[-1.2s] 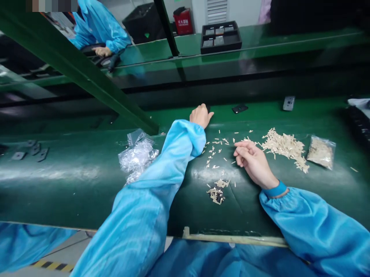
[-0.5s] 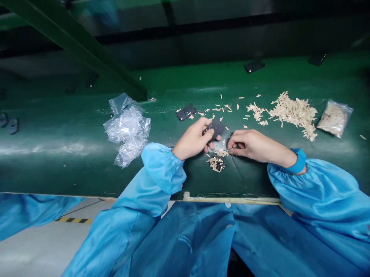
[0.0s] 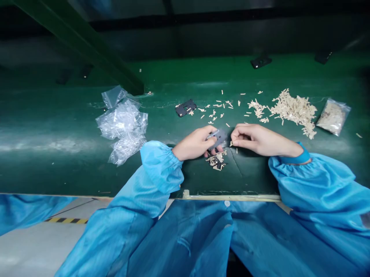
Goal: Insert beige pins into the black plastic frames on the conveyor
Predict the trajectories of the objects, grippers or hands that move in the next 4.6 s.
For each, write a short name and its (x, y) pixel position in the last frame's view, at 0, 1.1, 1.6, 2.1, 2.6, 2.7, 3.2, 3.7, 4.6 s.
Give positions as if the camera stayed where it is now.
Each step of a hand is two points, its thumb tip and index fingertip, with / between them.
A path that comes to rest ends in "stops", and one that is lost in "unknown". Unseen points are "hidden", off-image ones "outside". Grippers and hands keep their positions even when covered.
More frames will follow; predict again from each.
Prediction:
black plastic frame: (217, 138) (212, 122) (214, 125) (207, 120) (211, 123) stops
small beige and black pin strip: (231, 143) (222, 132) (224, 133) (223, 131) (223, 133) (223, 133) (224, 128) (225, 128) (225, 140)
left hand: (220, 139)/(221, 138) (221, 126)/(216, 122) (220, 130)/(217, 122) (215, 125)/(211, 121) (221, 131)/(217, 125) (221, 131)/(216, 126) (220, 130)/(214, 125) (220, 131)/(216, 123) (225, 142)/(217, 116)
right hand: (232, 142)/(236, 144) (221, 132)/(224, 135) (223, 132)/(226, 134) (225, 136)/(227, 135) (224, 137)/(226, 137) (223, 137)/(226, 136) (227, 131)/(228, 130) (232, 127)/(231, 129) (225, 141)/(228, 143)

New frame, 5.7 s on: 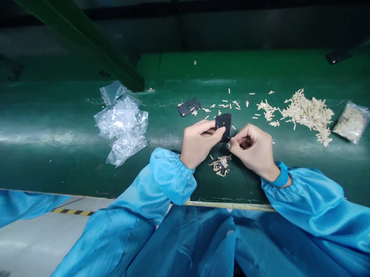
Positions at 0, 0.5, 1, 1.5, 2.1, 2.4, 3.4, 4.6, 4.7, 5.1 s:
black plastic frame: (223, 128) (223, 127) (224, 126) (224, 127) (216, 123) (217, 123) (222, 126) stops
small beige and black pin strip: (228, 143) (228, 144) (229, 142) (229, 142) (237, 128) (234, 128) (234, 131) hidden hidden hidden
left hand: (223, 129)/(226, 128) (224, 129)/(226, 128) (225, 129)/(226, 127) (225, 129)/(226, 128) (221, 122)/(219, 121) (221, 123)/(219, 121) (227, 126)/(225, 124) (226, 128)/(227, 127) stops
right hand: (232, 140)/(237, 145) (229, 141)/(235, 145) (229, 141)/(235, 141) (229, 141)/(235, 141) (238, 126)/(244, 134) (235, 127)/(241, 134) (232, 134)/(236, 138) (235, 136)/(235, 141) stops

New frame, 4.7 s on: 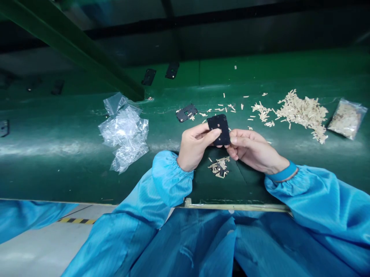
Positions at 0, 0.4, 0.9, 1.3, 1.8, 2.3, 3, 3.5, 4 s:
left hand: (221, 131)/(222, 130) (221, 131)/(222, 130) (221, 129)/(211, 124) (219, 129)/(207, 127) (222, 130)/(207, 131) (220, 128)/(207, 130) (227, 136)/(211, 136) (221, 129)/(208, 131) (221, 130)/(208, 133)
right hand: (230, 139)/(231, 143) (230, 137)/(230, 141) (240, 120)/(237, 133) (235, 126)/(235, 139) (233, 134)/(237, 139) (227, 138)/(232, 143) (235, 137)/(239, 141) (232, 137)/(234, 136) (226, 137)/(231, 135)

